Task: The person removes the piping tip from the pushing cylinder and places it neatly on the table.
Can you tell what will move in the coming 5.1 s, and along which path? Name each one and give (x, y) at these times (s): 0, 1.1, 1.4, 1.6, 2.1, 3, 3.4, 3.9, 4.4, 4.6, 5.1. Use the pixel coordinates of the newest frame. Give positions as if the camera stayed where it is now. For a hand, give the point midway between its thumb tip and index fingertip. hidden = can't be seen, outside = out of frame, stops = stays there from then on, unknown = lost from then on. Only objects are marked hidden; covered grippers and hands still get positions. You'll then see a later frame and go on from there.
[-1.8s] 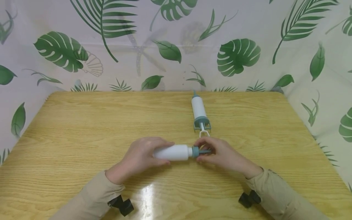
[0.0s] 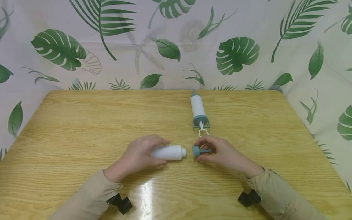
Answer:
teal coupler ring: (196, 151) (188, 149) (187, 148) (186, 147) (187, 148) (187, 148) (188, 147) (193, 147) (205, 146) (210, 146) (215, 148)
long teal piping tip: (206, 151) (197, 149) (196, 150) (195, 149) (194, 147) (183, 147) (184, 146) (186, 145) (189, 146) (190, 146) (196, 147)
left hand: (175, 149) (192, 146) (191, 146) (190, 145) (191, 145) (190, 145) (191, 144) (191, 144) (193, 144) (195, 144) (201, 145)
right hand: (200, 149) (193, 147) (196, 146) (198, 145) (198, 145) (196, 143) (196, 145) (199, 145) (209, 144) (214, 143) (219, 146)

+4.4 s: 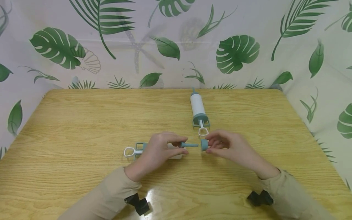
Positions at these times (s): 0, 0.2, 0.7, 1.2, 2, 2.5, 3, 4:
teal coupler ring: (205, 145) (210, 144) (214, 147) (215, 149) (217, 151) stops
long teal piping tip: (189, 145) (190, 144) (196, 146) (200, 151) stops
left hand: (192, 143) (194, 143) (201, 144) (204, 148) (200, 152) (200, 152) (200, 145) (200, 112)
right hand: (209, 142) (214, 142) (218, 145) (219, 146) (219, 149) (219, 149) (216, 136) (208, 99)

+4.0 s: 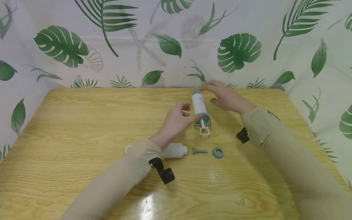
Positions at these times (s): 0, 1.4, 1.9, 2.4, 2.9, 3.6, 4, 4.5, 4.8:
white icing syringe cylinder: (200, 109) (200, 105) (197, 107) (190, 108) (182, 107) (175, 110) stops
teal coupler ring: (196, 93) (201, 92) (207, 96) (205, 100) (201, 103) (197, 109) stops
long teal piping tip: (195, 89) hidden hidden (210, 97) (208, 101) (205, 108) (204, 110) stops
left hand: (200, 109) (204, 110) (199, 113) (192, 111) (184, 110) (177, 111) stops
right hand: (208, 97) (204, 95) (208, 98) (207, 103) (204, 105) (199, 110) (199, 111) (200, 112) (198, 110)

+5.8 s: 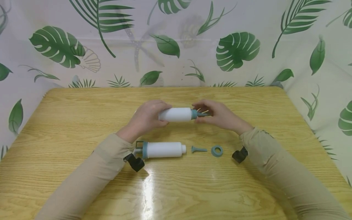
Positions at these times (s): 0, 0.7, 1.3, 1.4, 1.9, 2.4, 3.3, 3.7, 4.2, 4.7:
white icing syringe cylinder: (171, 115) (170, 116) (169, 117) (169, 117) (169, 117) (167, 118) (163, 122) stops
left hand: (175, 115) (175, 116) (174, 118) (174, 118) (174, 118) (173, 118) (168, 122) (168, 122) (170, 120) (181, 120)

